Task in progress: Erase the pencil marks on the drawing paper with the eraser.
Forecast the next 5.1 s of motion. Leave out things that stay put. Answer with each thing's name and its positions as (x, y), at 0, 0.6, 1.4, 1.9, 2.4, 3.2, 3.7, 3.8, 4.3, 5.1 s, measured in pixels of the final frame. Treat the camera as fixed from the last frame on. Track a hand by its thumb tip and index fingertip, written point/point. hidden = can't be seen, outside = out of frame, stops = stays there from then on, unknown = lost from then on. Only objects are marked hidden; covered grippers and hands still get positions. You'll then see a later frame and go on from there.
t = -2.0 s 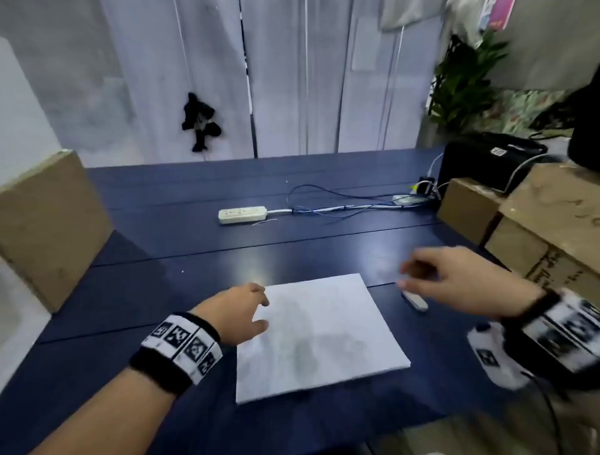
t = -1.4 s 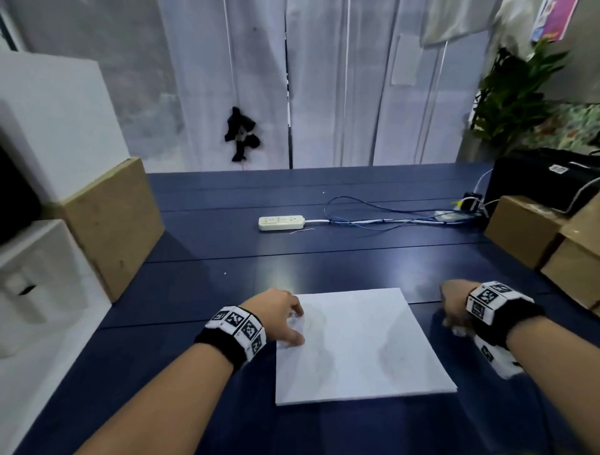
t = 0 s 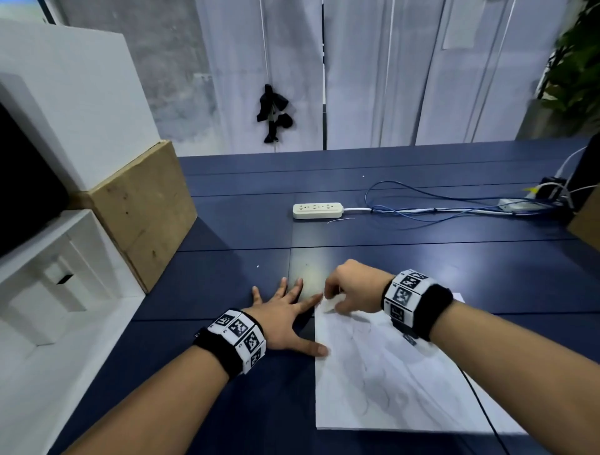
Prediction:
small white eraser: (332, 303) (333, 323) (331, 327) (332, 317) (333, 298) (333, 314) (336, 297) (336, 300) (341, 319) (341, 299)
right hand: (338, 307)/(328, 297) (341, 327)/(329, 317) (342, 328)/(328, 319) (341, 319)/(329, 308) (339, 303)/(329, 293) (340, 318)/(330, 307) (341, 302)/(331, 294) (342, 304)/(332, 296) (347, 324)/(338, 315) (348, 304)/(339, 298)

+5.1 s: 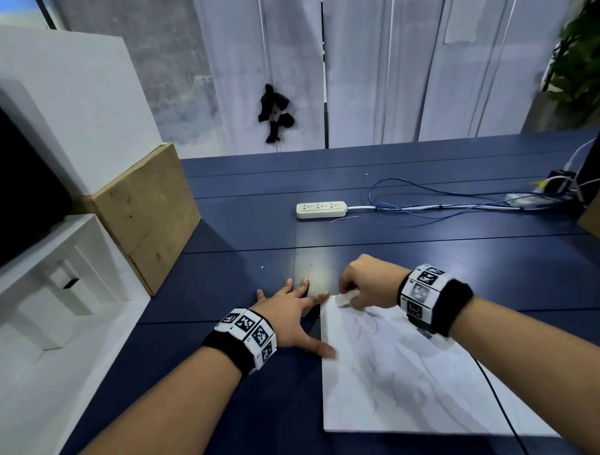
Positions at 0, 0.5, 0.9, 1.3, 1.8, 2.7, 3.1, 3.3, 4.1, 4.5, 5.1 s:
small white eraser: (347, 298) (349, 303) (348, 294) (349, 291) (349, 289) (353, 298) (356, 313) (355, 299) (355, 293) (354, 298) (359, 296)
right hand: (355, 303)/(345, 297) (355, 309)/(345, 301) (354, 301)/(345, 294) (353, 297)/(345, 290) (351, 294)/(344, 287) (357, 305)/(351, 301) (359, 320)/(356, 314) (356, 306)/(356, 302) (361, 297)/(358, 297) stops

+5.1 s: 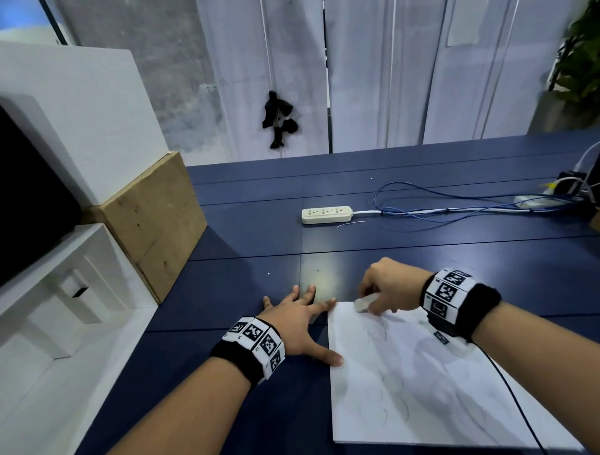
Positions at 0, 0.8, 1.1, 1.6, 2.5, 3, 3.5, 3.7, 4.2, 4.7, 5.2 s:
small white eraser: (367, 302) (366, 294) (373, 329) (369, 319) (367, 306) (369, 300) (370, 299) (380, 332) (376, 327) (369, 306) (374, 299)
right hand: (371, 308)/(369, 307) (373, 302)/(367, 299) (375, 334)/(371, 327) (370, 327)/(372, 320) (373, 313)/(372, 312) (376, 307)/(373, 307) (372, 306)/(377, 305) (381, 338)/(385, 332) (375, 334)/(383, 328) (376, 315)/(374, 313) (377, 308)/(374, 305)

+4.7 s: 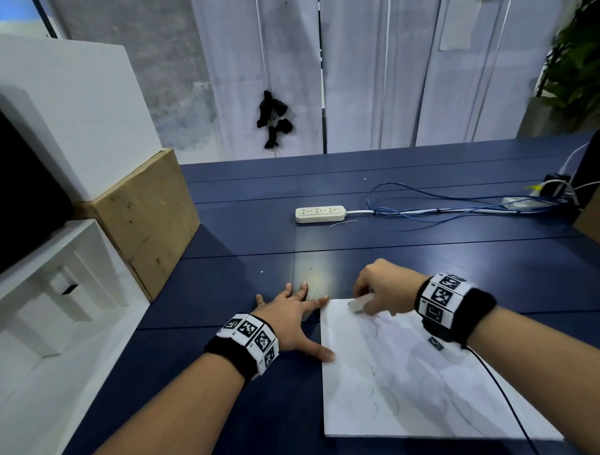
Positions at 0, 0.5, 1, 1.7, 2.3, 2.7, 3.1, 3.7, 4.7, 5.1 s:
small white eraser: (361, 303) (366, 296) (367, 297) (375, 322) (367, 295) (369, 297) (368, 299) (382, 322) (375, 293) (377, 295)
right hand: (368, 312)/(366, 310) (369, 305)/(366, 302) (372, 305)/(368, 300) (374, 329)/(374, 320) (373, 304)/(370, 300) (367, 303)/(368, 299) (370, 309)/(367, 303) (381, 328)/(381, 321) (372, 304)/(376, 300) (381, 303)/(376, 299)

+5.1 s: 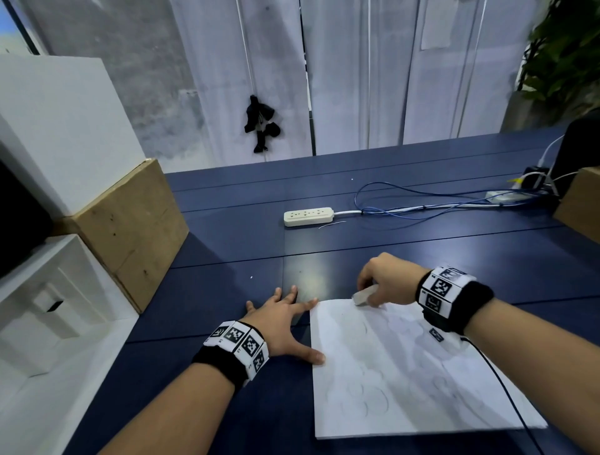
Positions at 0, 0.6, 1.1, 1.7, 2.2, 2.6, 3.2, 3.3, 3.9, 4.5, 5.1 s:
small white eraser: (365, 295) (374, 323) (375, 325) (369, 309) (373, 332) (380, 332) (367, 294) (369, 298) (378, 330) (368, 291) (374, 329)
right hand: (369, 302)/(363, 299) (369, 328)/(376, 323) (370, 331)/(374, 325) (371, 315)/(369, 312) (371, 337)/(374, 332) (376, 342)/(379, 334) (369, 302)/(366, 299) (371, 305)/(370, 302) (369, 339)/(379, 330) (368, 297)/(367, 296) (388, 327)/(387, 328)

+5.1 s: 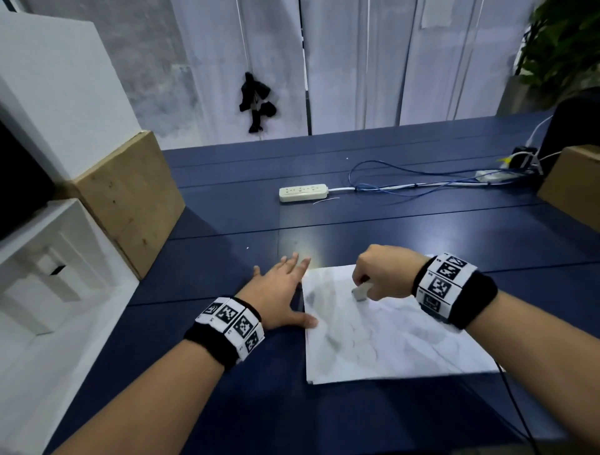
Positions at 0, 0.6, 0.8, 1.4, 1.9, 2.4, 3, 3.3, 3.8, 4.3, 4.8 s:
small white eraser: (363, 290) (366, 290) (358, 293) (329, 322) (326, 312) (331, 321) (328, 336) (330, 350) (321, 331) (325, 319) (329, 316)
left hand: (318, 322)/(307, 256) (321, 362)/(315, 301) (322, 366)/(318, 301) (322, 372)/(317, 309) (318, 375)/(314, 296) (315, 379)/(311, 292) (316, 380)/(313, 291) (317, 380)/(313, 291) (316, 380)/(315, 295) (317, 380)/(312, 292) (315, 380)/(310, 293)
right hand: (376, 288)/(375, 289) (359, 297)/(372, 294) (356, 300)/(362, 295) (336, 332)/(325, 326) (329, 317)/(322, 310) (338, 327)/(334, 322) (335, 340)/(331, 332) (338, 358)/(331, 351) (333, 323)/(315, 335) (323, 327)/(337, 323) (328, 317)/(348, 317)

